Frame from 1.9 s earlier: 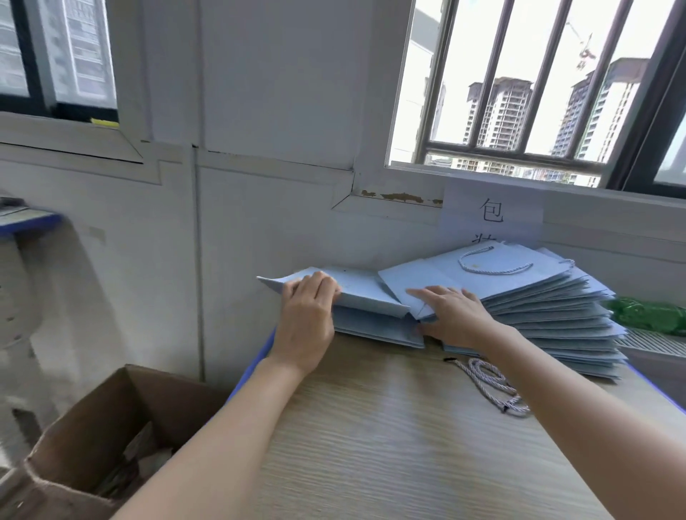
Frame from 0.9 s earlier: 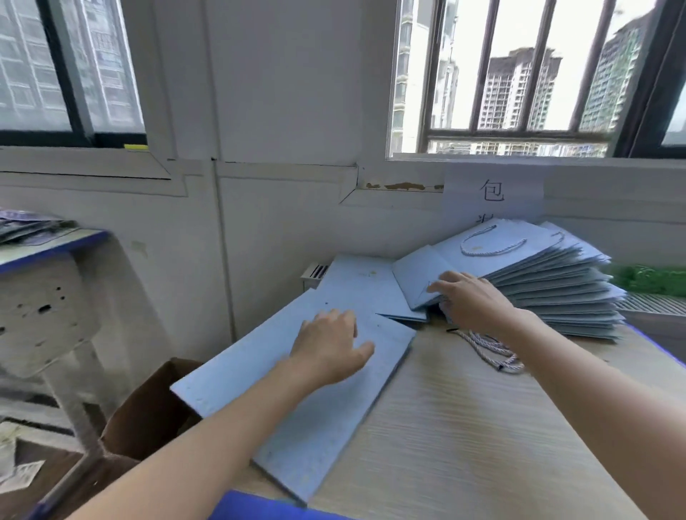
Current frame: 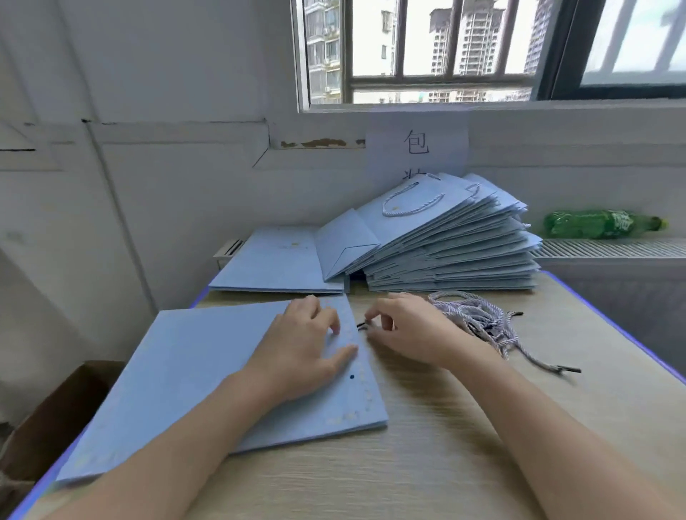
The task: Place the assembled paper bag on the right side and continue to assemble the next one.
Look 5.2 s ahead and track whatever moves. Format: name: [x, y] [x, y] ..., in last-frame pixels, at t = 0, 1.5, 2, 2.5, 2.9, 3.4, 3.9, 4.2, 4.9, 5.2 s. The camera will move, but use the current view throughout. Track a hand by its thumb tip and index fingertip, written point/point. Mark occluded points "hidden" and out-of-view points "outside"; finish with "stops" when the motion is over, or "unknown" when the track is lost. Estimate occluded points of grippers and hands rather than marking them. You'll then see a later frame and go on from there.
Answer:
light blue paper bag: [230, 375] [240, 344] [243, 340] [240, 337] [239, 338] [229, 331] [238, 333] [237, 336] [232, 342] [240, 358]
braided handle cord: [391, 319] [370, 327] [363, 324] [348, 333] [348, 340] [320, 323] [320, 332] [348, 338] [345, 340] [337, 325]
left hand: [364, 345]/[339, 331] [351, 398]/[343, 328] [349, 393]/[341, 320] [335, 387]/[344, 318] [333, 380]/[345, 331] [310, 339]/[302, 347] [315, 357]/[337, 328] [330, 360]/[329, 324] [342, 356]/[329, 315] [357, 379]/[343, 336]
right hand: [365, 323]/[361, 315] [325, 353]/[324, 356] [346, 332]/[345, 336] [321, 347]/[320, 349] [317, 346]/[303, 353] [321, 326]/[327, 338] [306, 363]/[314, 372] [381, 345]/[394, 347] [367, 340]/[368, 339] [354, 328]/[354, 326]

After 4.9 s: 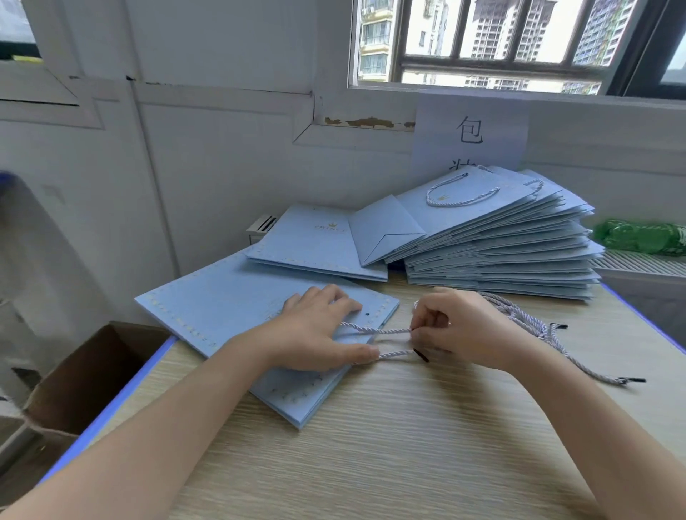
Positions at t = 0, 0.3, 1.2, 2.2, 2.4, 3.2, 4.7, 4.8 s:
light blue paper bag: [268, 319] [277, 337] [273, 332] [291, 312] [289, 287] [270, 346] [295, 307] [295, 306]
braided handle cord: [386, 331] [382, 315] [357, 360] [391, 319] [401, 288] [429, 399] [389, 384] [389, 383]
braided handle cord: hidden hidden hidden hidden hidden [419, 325] [358, 349] [360, 348]
left hand: [384, 348]/[368, 303] [400, 374]/[385, 327] [364, 305]/[330, 321] [379, 395]/[401, 328] [400, 303]/[371, 299] [398, 345]/[388, 324] [380, 385]/[376, 306] [377, 382]/[375, 304]
right hand: [409, 334]/[412, 333] [398, 320]/[401, 318] [398, 301]/[396, 305] [432, 334]/[389, 325] [429, 339]/[393, 301] [409, 305]/[429, 324] [352, 358]/[341, 357] [355, 355]/[346, 356]

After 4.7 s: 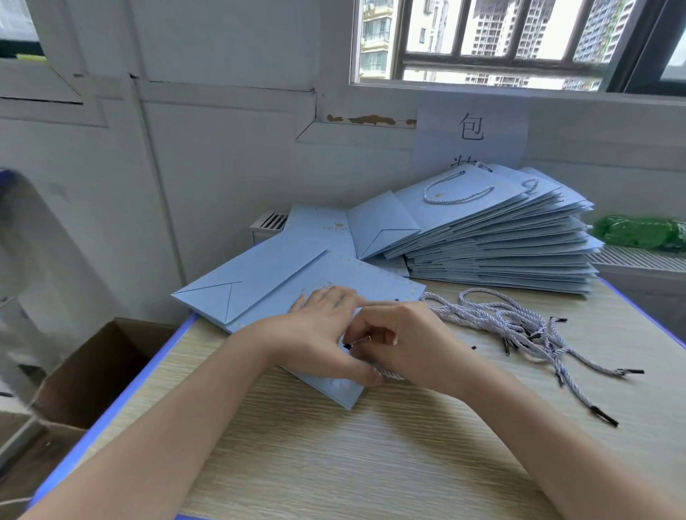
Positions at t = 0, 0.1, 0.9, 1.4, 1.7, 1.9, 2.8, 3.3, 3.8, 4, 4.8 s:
light blue paper bag: [300, 300] [300, 299] [297, 292] [295, 288] [289, 295] [288, 297] [296, 328] [295, 328] [298, 326] [294, 322] [292, 316]
braided handle cord: [392, 375] [392, 374] [383, 366] [366, 364] [356, 371] [351, 374] [365, 422] [364, 423] [360, 421] [353, 417] [347, 407]
braided handle cord: [362, 341] [364, 340] [369, 311] [370, 329] [382, 322] [378, 317] [382, 316] [380, 315] [376, 318] [366, 306] [375, 303]
left hand: [383, 376]/[379, 300] [380, 373]/[378, 298] [358, 317]/[337, 331] [359, 343]/[360, 302] [353, 311]/[353, 298] [341, 302]/[353, 290] [400, 356]/[383, 310] [397, 350]/[394, 302] [395, 337]/[396, 308] [388, 323]/[393, 299] [387, 306]/[389, 306]
right hand: [356, 350]/[346, 349] [359, 347]/[350, 347] [376, 316]/[379, 332] [403, 337]/[412, 345] [431, 323]/[439, 347] [426, 324]/[424, 328] [395, 319]/[393, 322] [393, 317]/[396, 321] [410, 307]/[407, 318] [402, 316]/[396, 325] [386, 306]/[378, 310]

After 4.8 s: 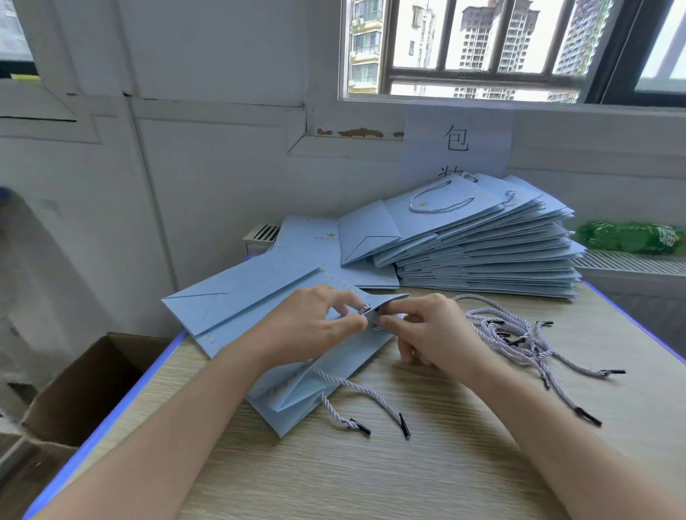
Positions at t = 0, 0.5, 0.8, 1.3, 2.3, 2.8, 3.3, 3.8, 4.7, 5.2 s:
light blue paper bag: [284, 327] [279, 323] [274, 319] [275, 318] [264, 343] [298, 274] [336, 292] [337, 288] [357, 343] [365, 440]
braided handle cord: [339, 416] [335, 407] [333, 400] [334, 399] [360, 423] [296, 96] [178, 147] [227, 200] hidden hidden
braided handle cord: [364, 312] [357, 312] [346, 312] [349, 306] [395, 401] [483, 8] [504, 157] [445, 229] [423, 199] [337, 378]
left hand: [376, 315]/[378, 314] [366, 316]/[357, 303] [362, 313]/[351, 304] [365, 306]/[348, 301] [374, 308]/[361, 312] outside/[302, 19] [128, 130]/[108, 154] [195, 255]/[223, 266] [310, 160]/[329, 167] [321, 295]/[322, 294]
right hand: [376, 315]/[368, 319] [427, 304]/[437, 319] [405, 310]/[406, 316] [411, 327]/[420, 332] [381, 332]/[386, 325] [398, 86]/[419, 101] [551, 147]/[546, 156] [451, 255]/[456, 271] [502, 104]/[500, 137] [410, 309]/[436, 292]

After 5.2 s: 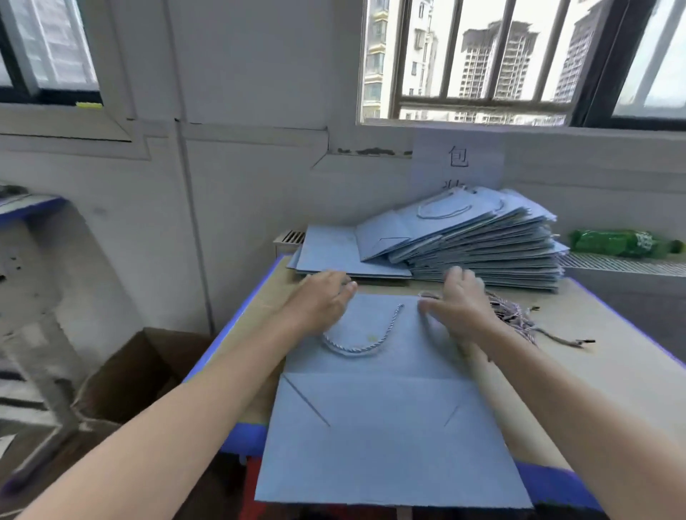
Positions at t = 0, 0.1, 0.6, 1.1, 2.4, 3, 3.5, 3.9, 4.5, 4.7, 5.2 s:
light blue paper bag: [386, 397] [379, 393] [372, 372] [379, 374] [374, 284] [393, 235] [411, 217] [402, 217] [417, 219] stops
light blue paper bag: [334, 250] [334, 250] [334, 250] [334, 250] [334, 250] [334, 250] [331, 253] [321, 245] [319, 209] [354, 242] [356, 347]
braided handle cord: [362, 348] [363, 351] [357, 354] [360, 357] [376, 254] [391, 229] [418, 209] [412, 209] [430, 209] stops
bunch of braided cords: [512, 318] [512, 318] [512, 318] [512, 318] [512, 318] [512, 318] [512, 318] [512, 318] [512, 318] [512, 318] [479, 317]
left hand: [351, 280]/[349, 281] [359, 278]/[356, 279] [371, 294]/[372, 279] [367, 306]/[369, 283] [336, 246]/[330, 233] [355, 262]/[346, 246] [326, 260]/[296, 258] [295, 250]/[295, 248] [263, 237]/[257, 234] [275, 234]/[267, 230] [388, 301]/[372, 288]
right hand: [421, 294]/[442, 281] [403, 283]/[409, 263] [392, 289]/[377, 268] [370, 293]/[365, 272] [428, 197]/[415, 205] [401, 275]/[365, 252] [376, 261]/[365, 253] [352, 265]/[348, 251] [390, 212]/[386, 212] [454, 178]/[419, 196] [435, 286]/[441, 295]

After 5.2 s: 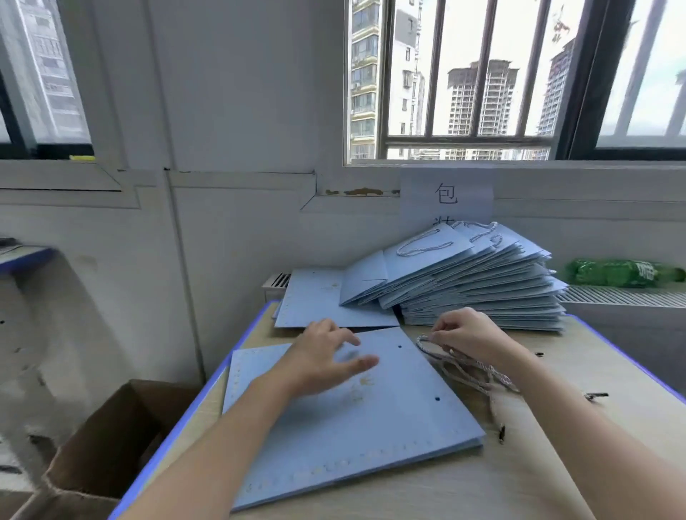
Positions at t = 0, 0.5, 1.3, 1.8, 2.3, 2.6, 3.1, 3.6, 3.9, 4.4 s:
light blue paper bag: [343, 413] [349, 414] [318, 400] [318, 400] [318, 400] [318, 400] [311, 383] [309, 371] stops
braided handle cord: [434, 348] [443, 325] [359, 341] [365, 343] [385, 326] [406, 314] [446, 362] [415, 369] [384, 375] [379, 384]
bunch of braided cords: [477, 372] [484, 371] [444, 382] [493, 351] [501, 347] stops
left hand: [377, 357]/[361, 340] [384, 410]/[375, 357] [355, 311]/[370, 340] [354, 325]/[363, 331] [375, 316]/[387, 330] [389, 349]/[384, 340] [417, 422]/[380, 381] [408, 425]/[377, 367] [404, 421]/[371, 373] [401, 421]/[373, 370]
right hand: [429, 335]/[435, 345] [432, 311]/[435, 316] [413, 370]/[408, 363] [432, 365]/[422, 366] [375, 365]/[388, 371] [413, 328]/[409, 342] [419, 321]/[421, 334] [381, 371]/[383, 379] [376, 397]/[367, 401] [376, 403]/[372, 408]

